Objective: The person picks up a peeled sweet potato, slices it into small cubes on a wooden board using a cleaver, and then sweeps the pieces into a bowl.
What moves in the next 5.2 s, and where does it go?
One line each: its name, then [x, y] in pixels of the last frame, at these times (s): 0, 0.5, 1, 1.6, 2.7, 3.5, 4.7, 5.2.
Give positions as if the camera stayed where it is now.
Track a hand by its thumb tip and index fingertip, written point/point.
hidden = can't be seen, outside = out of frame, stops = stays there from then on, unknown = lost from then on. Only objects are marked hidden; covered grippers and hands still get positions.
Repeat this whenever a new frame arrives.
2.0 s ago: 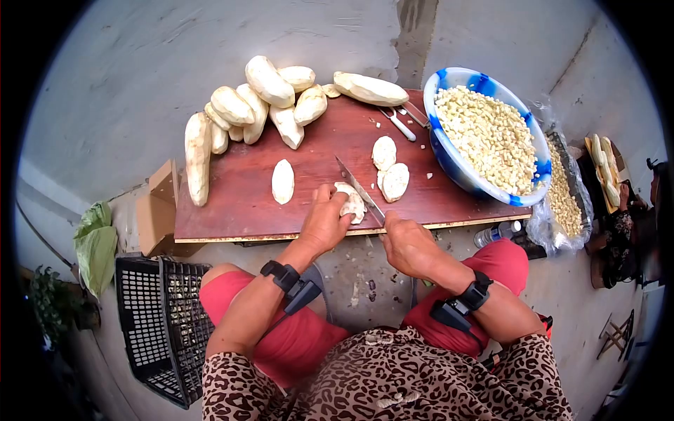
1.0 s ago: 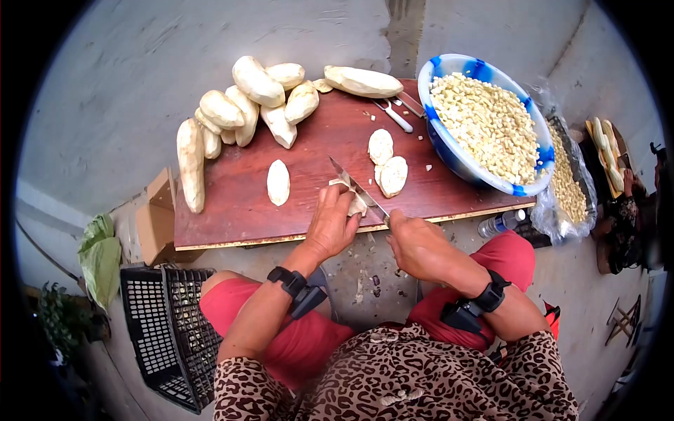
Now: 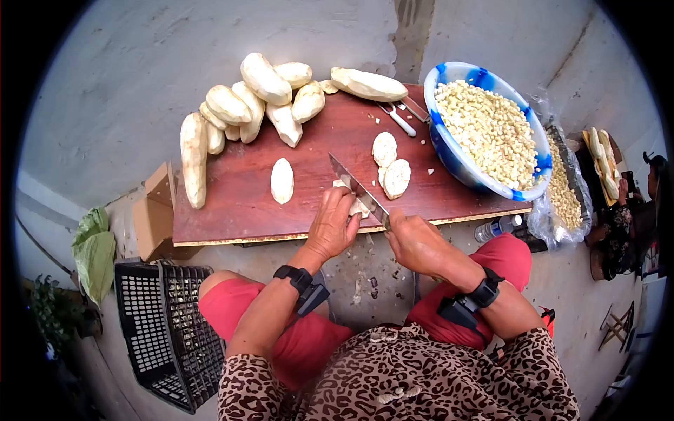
cleaver with green handle: [361, 194] [353, 185] [357, 194] [349, 186] [347, 186] [339, 187] [340, 198] [343, 174]
left hand: [357, 216]/[355, 197] [356, 219]/[355, 198] [355, 219]/[352, 197] [355, 219]/[352, 198] [351, 220]/[344, 200] [350, 219]/[344, 200] [347, 221]/[340, 203] [341, 218]/[341, 194]
right hand: [390, 234]/[401, 228] [386, 225]/[385, 216] [388, 234]/[397, 228] [378, 222]/[382, 215] [373, 224]/[382, 217] [370, 223]/[373, 215] [370, 233]/[377, 225] [369, 217]/[376, 201]

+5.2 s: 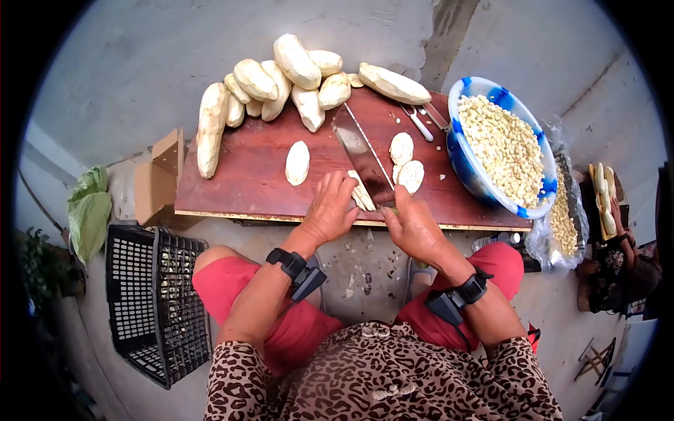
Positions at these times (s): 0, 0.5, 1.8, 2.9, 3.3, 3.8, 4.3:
cleaver with green handle: [365, 163] [395, 149] [371, 180] [361, 175] stops
left hand: [353, 208]/[357, 184] [360, 202]/[380, 185] [360, 198]/[357, 174] [361, 198]/[356, 179] stops
right hand: [384, 209]/[393, 195] [407, 200]/[419, 194] [394, 218]/[402, 212] [387, 212]/[389, 209] [386, 211]/[393, 206] [377, 209]/[385, 207] [381, 211]/[390, 205]

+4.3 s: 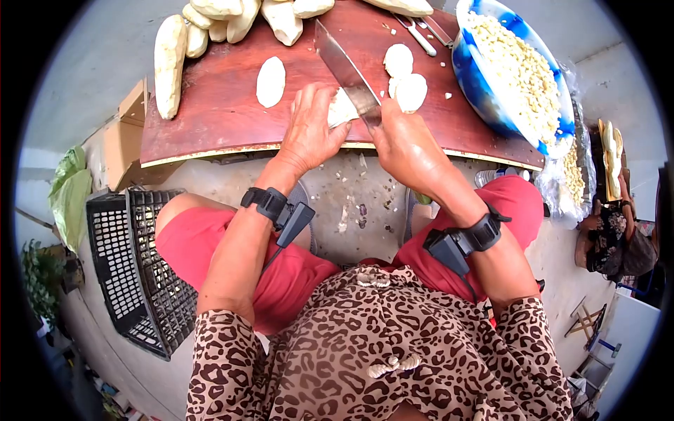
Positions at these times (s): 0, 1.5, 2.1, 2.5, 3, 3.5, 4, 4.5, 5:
cleaver with green handle: [352, 80] [329, 77] [333, 94] [324, 79] [327, 97] [322, 82] [309, 92] [350, 60] [387, 82]
peeled sweet potato pieces: [340, 108] [341, 106] [340, 105] [341, 104] [342, 104] [340, 104] [340, 101] [326, 106] [349, 102]
left hand: [343, 122]/[336, 90] [337, 124]/[333, 99] [330, 127]/[325, 102] [329, 127]/[326, 101] [326, 128]/[320, 107] [323, 128]/[318, 107] [316, 129]/[314, 115] [318, 122]/[317, 108] [354, 122]/[329, 81]
right hand: [376, 130]/[387, 122] [359, 127]/[366, 119] [365, 143]/[375, 135] [351, 130]/[362, 120] [359, 147]/[370, 140] [347, 132]/[360, 123] [347, 145]/[349, 136] [356, 114]/[369, 112] [391, 128]/[403, 127]

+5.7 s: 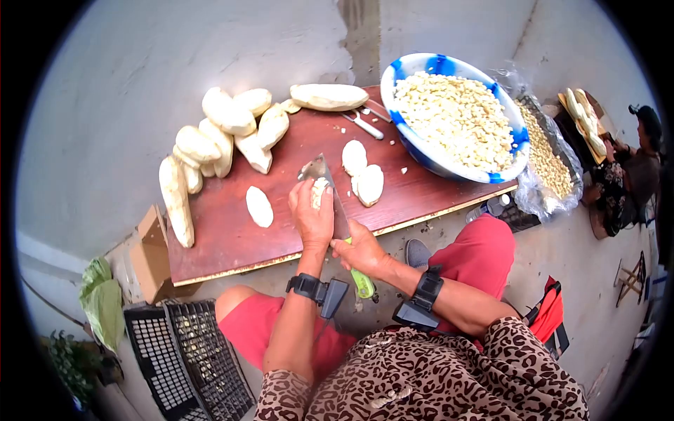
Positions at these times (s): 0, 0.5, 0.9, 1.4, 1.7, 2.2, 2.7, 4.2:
cleaver with green handle: [333, 202] [479, 113] [494, 113] [363, 173] [328, 192] [321, 207] [329, 214] [313, 210]
peeled sweet potato pieces: [318, 193] [467, 81] hidden hidden hidden hidden hidden hidden
oval peeled sweet potato piece: [259, 206] [259, 206] [259, 206] [259, 206] [260, 206] [305, 206] [313, 218] [316, 222]
left hand: [328, 191]/[312, 180] [469, 89]/[460, 67] [436, 102]/[431, 101] [266, 167]/[259, 166] [266, 202]/[248, 190] [312, 219]/[294, 205] [319, 232]/[305, 213] [321, 228]/[311, 210]
right hand: [330, 242]/[332, 232] [460, 166]/[474, 162] [479, 158]/[478, 149] [372, 220]/[375, 215] [345, 235]/[353, 227] [351, 241]/[357, 236] [361, 249]/[368, 240] [347, 235]/[355, 225]

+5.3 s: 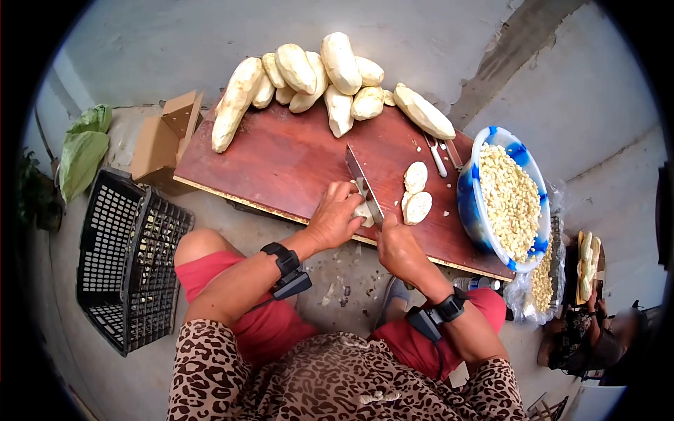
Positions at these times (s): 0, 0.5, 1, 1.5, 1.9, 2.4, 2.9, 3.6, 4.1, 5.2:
cleaver with green handle: [366, 191] [370, 196] [364, 189] [369, 196] [361, 197] [365, 192] [354, 191] [360, 196] [353, 193] [398, 174]
right hand: [378, 233]/[388, 232] [385, 237]/[393, 235] [376, 231]/[385, 228] [384, 241]/[394, 236] [375, 239]/[385, 238] [379, 238]/[389, 234] [370, 236]/[378, 232] [374, 240]/[384, 238] [367, 237]/[377, 234] [400, 222]/[412, 216]

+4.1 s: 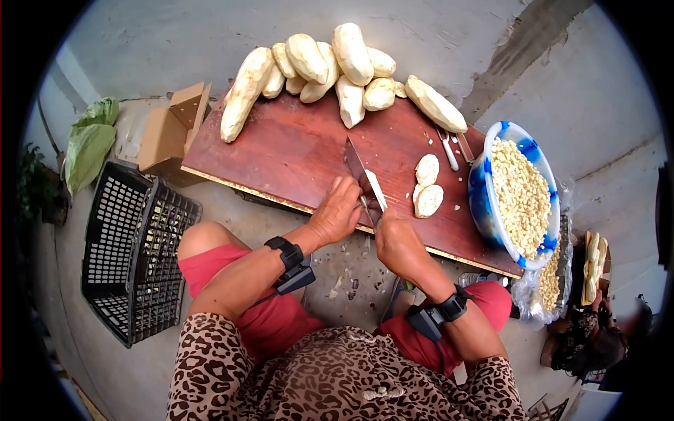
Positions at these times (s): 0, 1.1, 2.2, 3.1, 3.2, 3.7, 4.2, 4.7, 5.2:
cleaver with green handle: [364, 184] [410, 166] [397, 181] [393, 174] [390, 183] [381, 170] [382, 187] [381, 178] [376, 186]
left hand: [359, 207]/[361, 193] [366, 203]/[380, 192] [374, 210]/[380, 189] [370, 209]/[378, 193] [369, 209]/[377, 194] [368, 209]/[376, 194] [366, 208]/[375, 194] [366, 209]/[373, 194] [360, 209]/[368, 197]
right hand: [378, 229]/[388, 227] [412, 215]/[424, 209] [403, 227]/[414, 223] [401, 222]/[411, 218] [401, 228]/[410, 225] [389, 217]/[398, 214] [397, 234]/[406, 231] [389, 221]/[398, 218] [390, 232]/[397, 231]

